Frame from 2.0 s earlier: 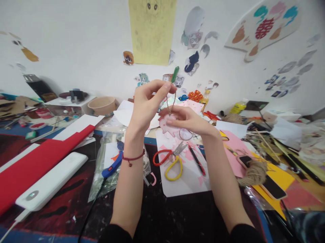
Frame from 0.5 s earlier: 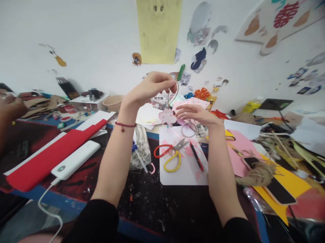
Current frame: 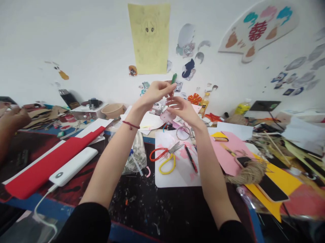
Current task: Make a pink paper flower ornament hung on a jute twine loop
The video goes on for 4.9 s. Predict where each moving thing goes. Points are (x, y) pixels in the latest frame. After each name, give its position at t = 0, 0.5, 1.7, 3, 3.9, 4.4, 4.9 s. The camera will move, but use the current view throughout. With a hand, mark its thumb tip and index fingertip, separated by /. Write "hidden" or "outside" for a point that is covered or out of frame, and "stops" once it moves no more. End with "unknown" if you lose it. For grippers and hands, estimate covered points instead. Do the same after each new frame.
pink paper flower ornament with twine loop: (168, 115) (169, 117) (168, 114) (166, 108) (166, 120) (168, 118) (174, 121)
left hand: (178, 84)/(171, 97) (169, 82)/(166, 92) (161, 75)/(162, 88) (169, 77)/(165, 87) (178, 86)/(173, 92) (177, 88)/(172, 94) (175, 99)/(172, 99)
right hand: (168, 109)/(168, 100) (166, 107)/(167, 108) (169, 98)/(166, 101) (177, 99)/(171, 98) (163, 112)/(162, 115) (167, 104)/(164, 104) (173, 100)/(171, 103)

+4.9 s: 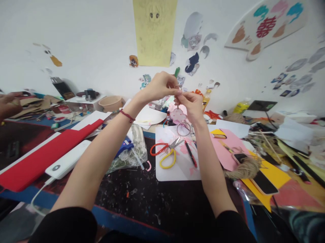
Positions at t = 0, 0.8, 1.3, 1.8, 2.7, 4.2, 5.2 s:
pink paper flower ornament with twine loop: (178, 115) (167, 117) (168, 118) (167, 117) (168, 103) (185, 110) (191, 115)
left hand: (181, 93)/(177, 93) (170, 84)/(170, 87) (167, 87)/(171, 90) (168, 87)/(168, 91) (179, 67)/(174, 76) (182, 70)/(187, 78) (181, 71)/(181, 81)
right hand: (179, 93)/(176, 97) (166, 108)/(167, 110) (166, 111)/(167, 112) (165, 109)/(167, 110) (196, 90)/(189, 91) (198, 100)/(183, 90) (182, 105)/(179, 108)

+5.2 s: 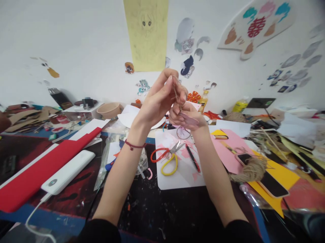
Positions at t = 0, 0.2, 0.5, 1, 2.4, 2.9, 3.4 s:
pink paper flower ornament with twine loop: (189, 120) (189, 116) (178, 111) (165, 104) (171, 112) (165, 124) (166, 126)
left hand: (174, 77)/(176, 86) (171, 75)/(173, 84) (165, 82)/(166, 87) (161, 79)/(163, 84) (168, 87)/(171, 95) (175, 92)/(174, 99) (173, 103)/(173, 107)
right hand: (178, 110)/(176, 114) (200, 94)/(178, 111) (177, 120)/(170, 110) (168, 108)/(161, 104) (191, 103)/(171, 110) (192, 103)/(181, 109) (171, 108)/(172, 109)

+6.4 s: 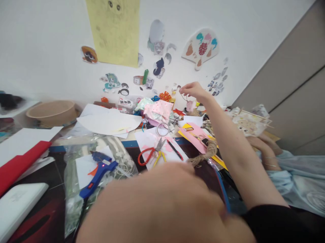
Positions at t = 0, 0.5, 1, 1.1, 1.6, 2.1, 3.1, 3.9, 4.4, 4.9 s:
pink paper flower ornament with twine loop: (190, 105) (167, 106) (163, 105) (164, 109) (164, 118) (165, 118) hidden (168, 114) (163, 111) (139, 122)
clear bag of colorful beads: (216, 164) (216, 164) (216, 164) (216, 164) (216, 164) (216, 164) (216, 164) (220, 164) (184, 136) (165, 102)
left hand: (212, 226)/(203, 206) (169, 109)/(165, 103) (162, 105)/(162, 106) (161, 106)/(161, 105) (160, 114)/(162, 115) (163, 114)/(164, 113) unknown
right hand: (180, 91)/(181, 92) (166, 78)/(167, 81) (163, 106)/(162, 103) (162, 110)/(165, 107) (164, 117)/(165, 118) (165, 118)/(164, 119) (219, 150)/(218, 153) (224, 161)/(222, 164) (193, 136)/(188, 138) (173, 101)/(168, 104)

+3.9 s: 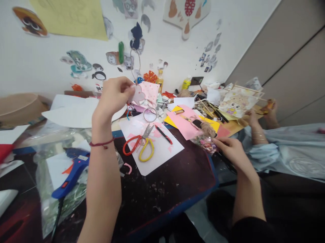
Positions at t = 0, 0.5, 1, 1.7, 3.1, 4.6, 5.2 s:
pink paper flower ornament with twine loop: (137, 94) (132, 91) (111, 109) (109, 107) stops
clear bag of colorful beads: (207, 144) (167, 119) (136, 79) (131, 85) (127, 68) (140, 70) (134, 64)
left hand: (134, 90)/(136, 90) (128, 88)/(133, 84) (110, 100)/(114, 102) (106, 73)/(117, 79) (113, 54)/(114, 60) (135, 65)/(128, 67) (135, 72)/(133, 81)
right hand: (211, 141)/(210, 144) (177, 119)/(173, 122) (144, 76)/(141, 82) (136, 81)/(135, 86) (122, 85)/(121, 55) (141, 61)/(140, 60) (138, 59)/(142, 60)

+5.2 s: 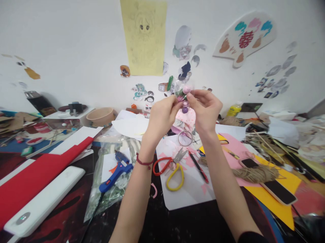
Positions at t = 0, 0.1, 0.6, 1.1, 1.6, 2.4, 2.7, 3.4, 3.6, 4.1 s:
clear bag of colorful beads: (183, 97) (183, 97) (183, 100) (183, 98) (187, 90) (186, 90) (178, 95) (181, 95) (178, 94) (176, 95)
left hand: (183, 103)/(179, 109) (183, 103)/(179, 110) (181, 98)/(174, 93) (172, 99)/(180, 100) (184, 102)/(178, 89) (170, 91)/(171, 93) (180, 92)/(176, 92) (176, 87)/(175, 92) stops
right hand: (188, 94)/(191, 93) (189, 94)/(191, 92) (188, 98)/(188, 95) (195, 89)/(183, 88) (187, 96)/(209, 68) (181, 100)/(187, 92) (177, 103)/(181, 95) (187, 97)/(187, 84) (181, 102)/(190, 82) (183, 103)/(180, 104)

